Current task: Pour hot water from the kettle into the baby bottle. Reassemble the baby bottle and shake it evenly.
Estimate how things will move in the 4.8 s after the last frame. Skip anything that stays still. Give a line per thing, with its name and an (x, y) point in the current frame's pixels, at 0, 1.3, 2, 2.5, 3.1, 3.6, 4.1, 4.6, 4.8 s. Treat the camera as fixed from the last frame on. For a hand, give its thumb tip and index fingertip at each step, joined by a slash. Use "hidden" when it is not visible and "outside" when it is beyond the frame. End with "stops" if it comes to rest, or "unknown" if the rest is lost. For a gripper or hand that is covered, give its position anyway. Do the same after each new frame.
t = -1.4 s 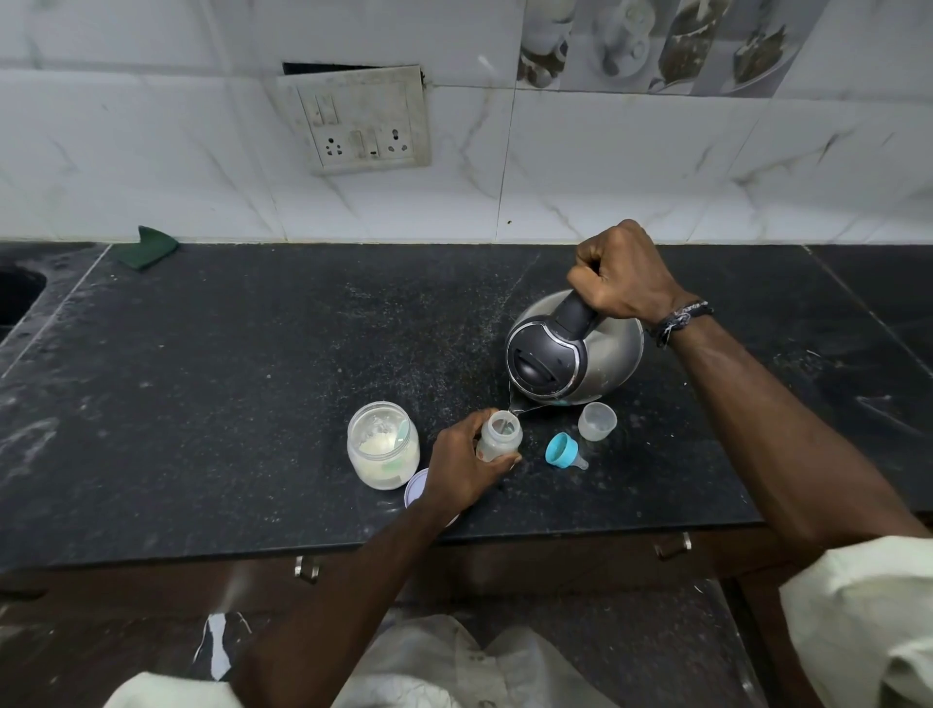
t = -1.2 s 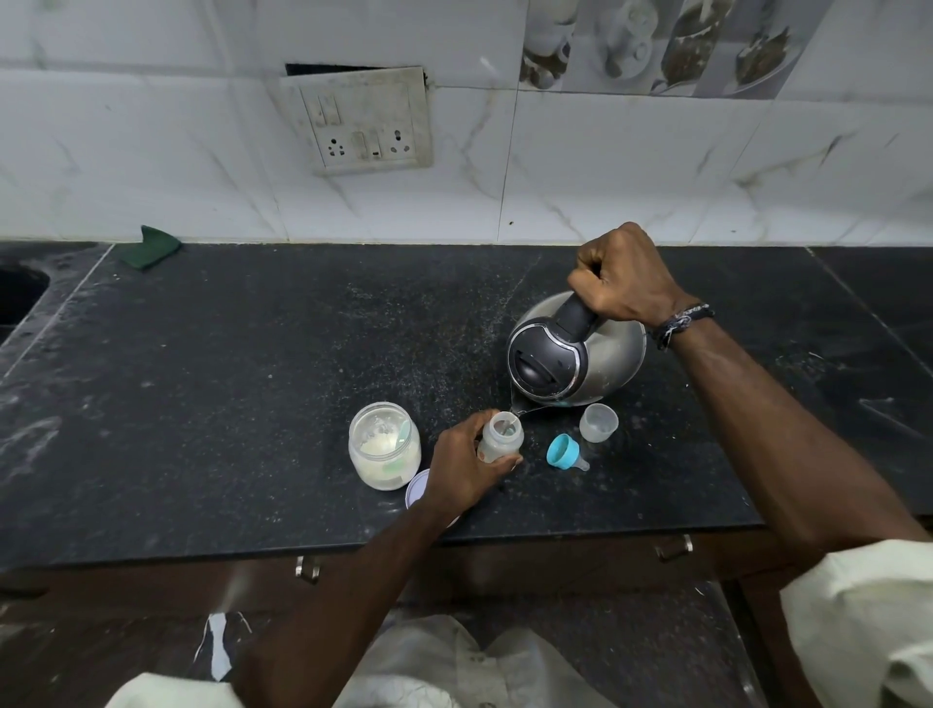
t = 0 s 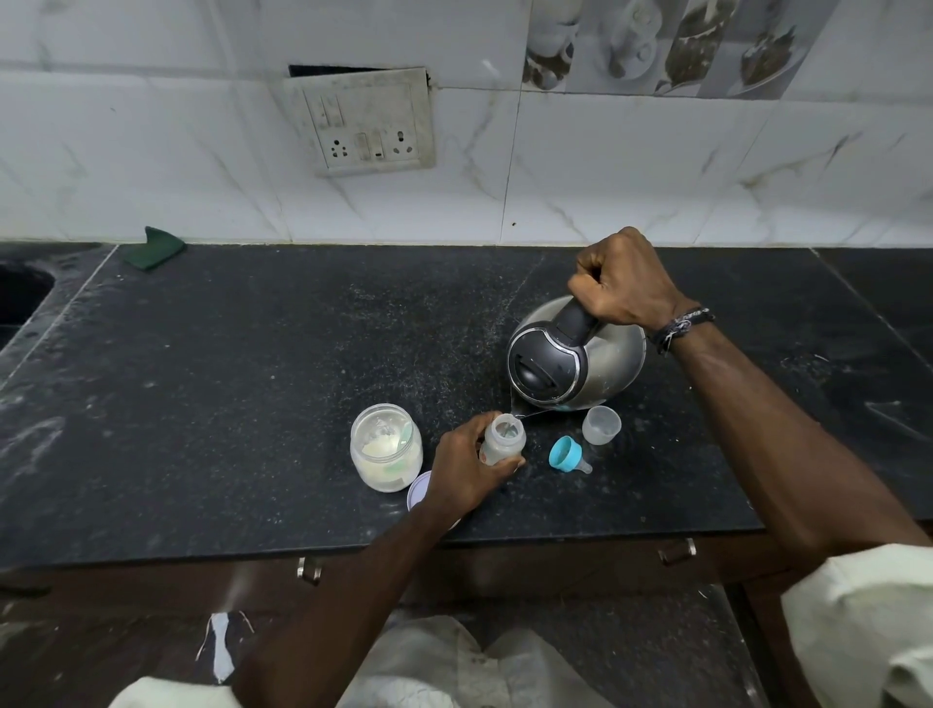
steel electric kettle: (577, 355) (559, 329) (480, 279) (469, 279) stops
blue bottle ring with nipple: (567, 455) (567, 455) (567, 455) (567, 455) (567, 455) (561, 453) (544, 422) (504, 428) (503, 425)
right hand: (579, 277)/(601, 293) (600, 241)/(619, 263) (551, 215)/(550, 236) (544, 228)/(539, 246) (566, 292)/(559, 296) (561, 473)/(562, 428) (540, 448)/(537, 405) (505, 440)/(497, 408) (489, 439)/(506, 405)

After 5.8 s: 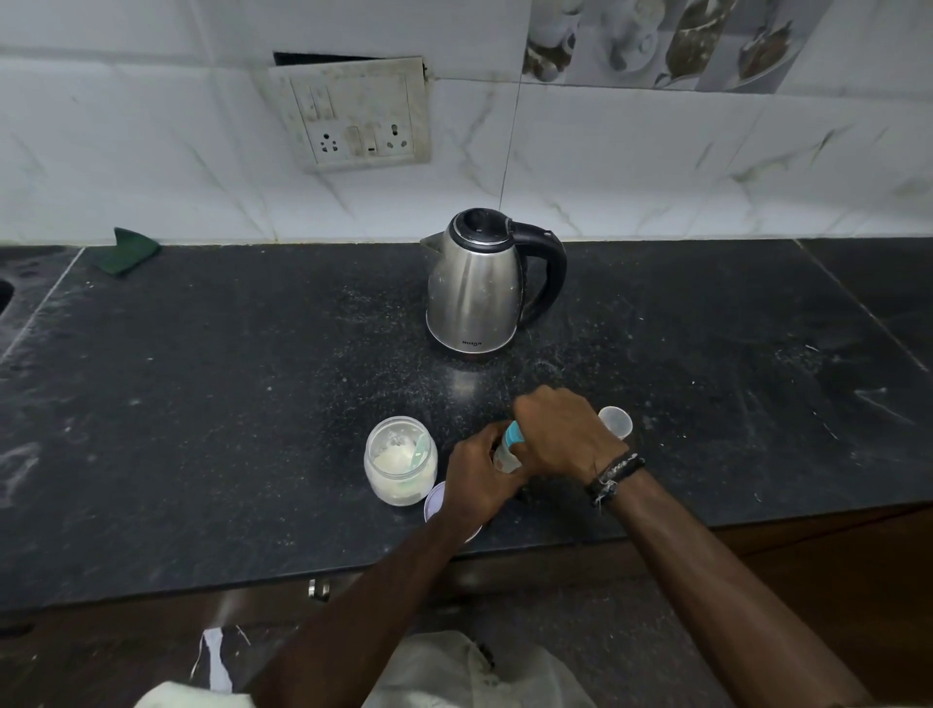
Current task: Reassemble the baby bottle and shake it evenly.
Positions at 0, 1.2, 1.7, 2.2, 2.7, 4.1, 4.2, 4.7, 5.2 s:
clear plastic bottle cap: (615, 423) (615, 423) (615, 423) (608, 419) (600, 419) (530, 424) stops
left hand: (533, 464)/(517, 434) (534, 462)/(513, 422) (526, 459)/(511, 436) (544, 466)/(514, 423) (543, 464)/(514, 420) (540, 462)/(514, 429) (538, 462)/(512, 428) (546, 465)/(517, 425) (475, 399)/(457, 345)
right hand: (515, 441)/(522, 412) (504, 440)/(547, 435) (505, 422)/(539, 426) (592, 413)/(629, 405) (585, 434)/(605, 409) (534, 454)/(517, 414) (536, 452)/(519, 411) (533, 457)/(516, 413) (506, 472)/(522, 417)

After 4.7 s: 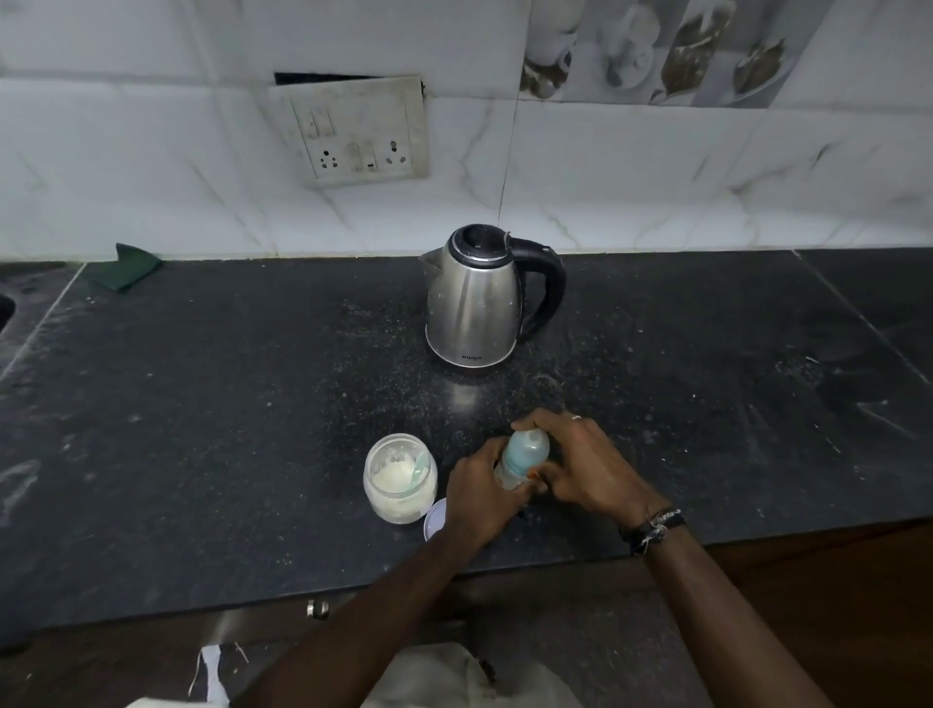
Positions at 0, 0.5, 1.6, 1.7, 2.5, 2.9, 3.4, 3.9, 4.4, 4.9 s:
clear baby bottle: (513, 472) (514, 476) (511, 456) (503, 441) (491, 442) (529, 403) (527, 403) (532, 401) (524, 417) (523, 438)
blue bottle ring with nipple: (522, 457) (524, 458) (511, 424) (524, 407) (510, 395) (573, 376) (573, 373) (574, 370) (549, 377) (535, 394)
clear plastic bottle cap: (531, 444) (529, 442) (510, 401) (534, 387) (517, 376) (588, 365) (589, 364) (589, 360) (560, 357) (540, 372)
left hand: (546, 482)/(517, 441) (474, 419)/(456, 364) (332, 471)/(325, 449) stops
right hand: (533, 474)/(516, 430) (506, 489)/(522, 433) (487, 448)/(513, 419) (492, 444)/(517, 414) (496, 411)/(497, 412) (538, 387)/(534, 387) (537, 390)/(534, 388) (538, 387)/(543, 390) (519, 399)/(533, 388) (512, 411)/(525, 403)

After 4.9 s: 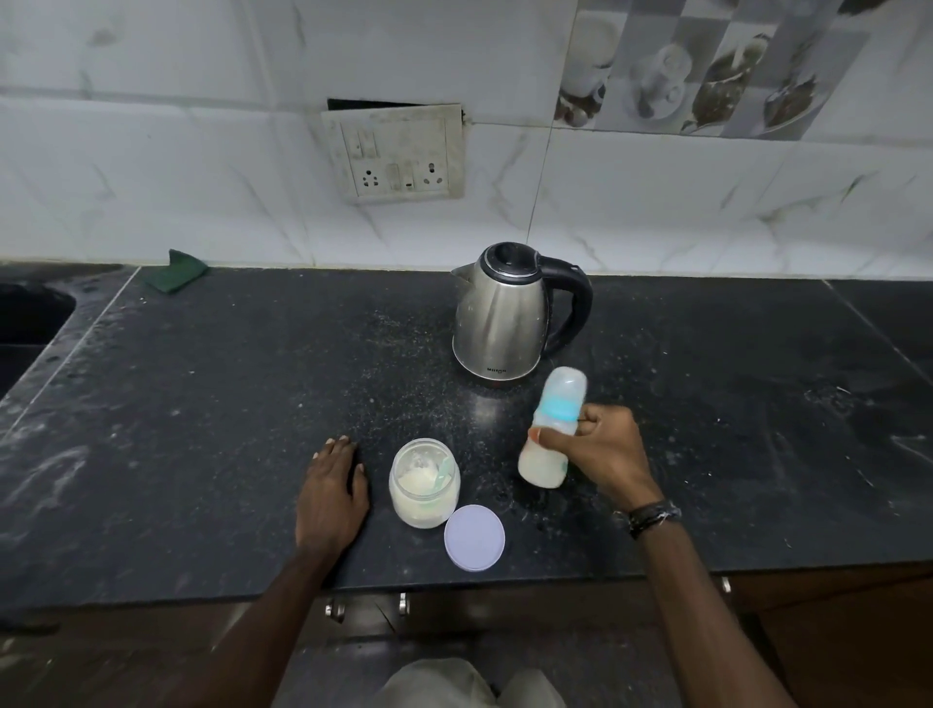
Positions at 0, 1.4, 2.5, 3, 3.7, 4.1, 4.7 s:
clear baby bottle: (547, 450) (544, 449) (550, 439) (549, 439) (569, 411) (552, 430) (555, 433)
blue bottle ring with nipple: (560, 407) (554, 406) (572, 398) (572, 399) (612, 381) (575, 388) (581, 395)
clear plastic bottle cap: (566, 385) (559, 386) (582, 379) (583, 380) (630, 371) (586, 368) (594, 377)
right hand: (537, 422)/(549, 415) (532, 414)/(547, 416) (542, 414)/(557, 420) (544, 410)/(557, 422) (576, 401)/(581, 399) (554, 408)/(565, 400) (555, 411)/(565, 408)

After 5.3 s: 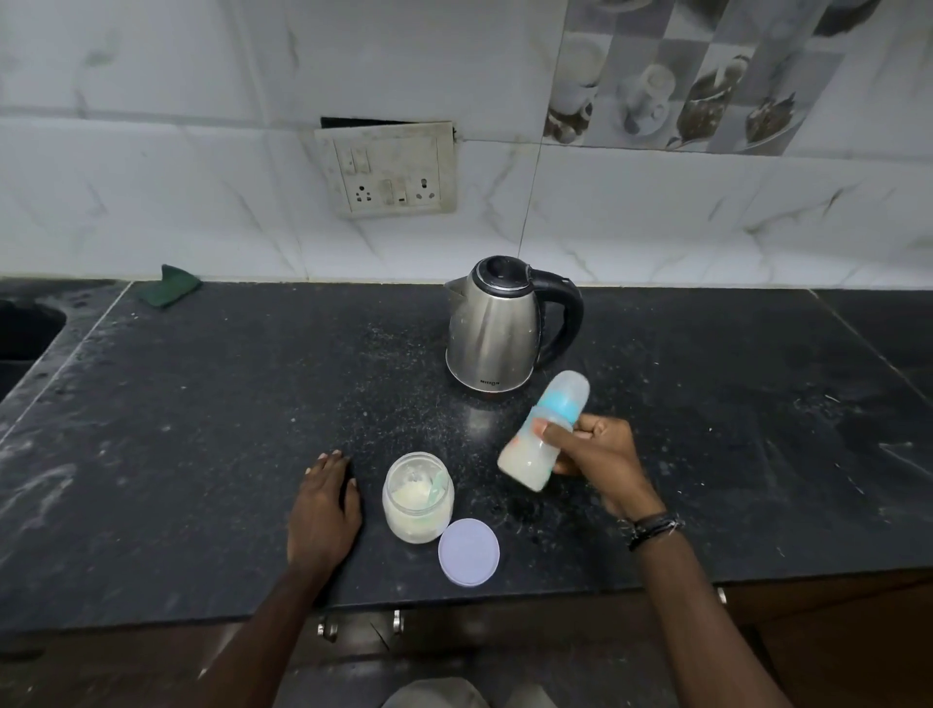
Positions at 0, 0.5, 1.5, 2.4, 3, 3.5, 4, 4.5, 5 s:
clear baby bottle: (534, 450) (549, 449) (564, 437) (572, 449) (566, 455) (569, 452) (544, 436) (551, 445) (559, 459)
blue bottle ring with nipple: (557, 409) (568, 406) (577, 399) (578, 411) (571, 409) (572, 406) (565, 394) (573, 413) (569, 421)
clear plastic bottle cap: (567, 390) (575, 386) (584, 377) (581, 388) (572, 388) (572, 385) (575, 372) (583, 392) (575, 399)
right hand: (539, 425)/(545, 427) (540, 423)/(551, 422) (554, 427)/(568, 407) (552, 439)/(572, 424) (542, 439)/(567, 426) (547, 436)/(567, 420) (547, 434)/(552, 411) (541, 446)/(559, 429) (541, 444)/(563, 434)

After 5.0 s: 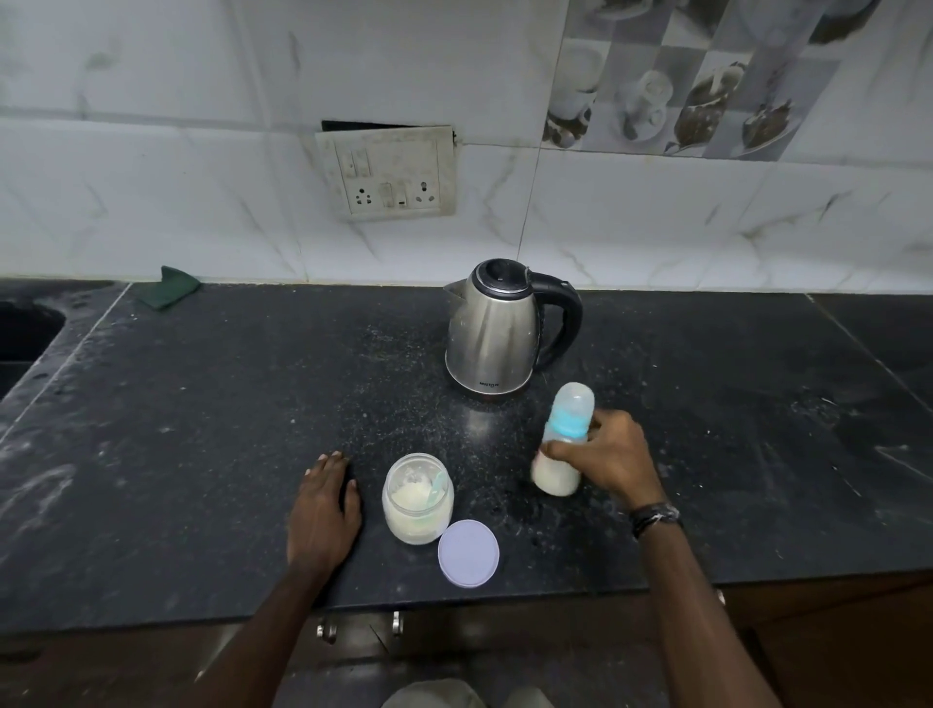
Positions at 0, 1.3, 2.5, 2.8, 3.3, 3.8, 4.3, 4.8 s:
right hand: (541, 446)/(562, 436) (535, 466)/(555, 454) (533, 460)/(558, 454) (535, 454)/(561, 451) (534, 458)/(562, 455) (537, 456)/(562, 455) (542, 448)/(560, 451) (551, 456)/(566, 451)

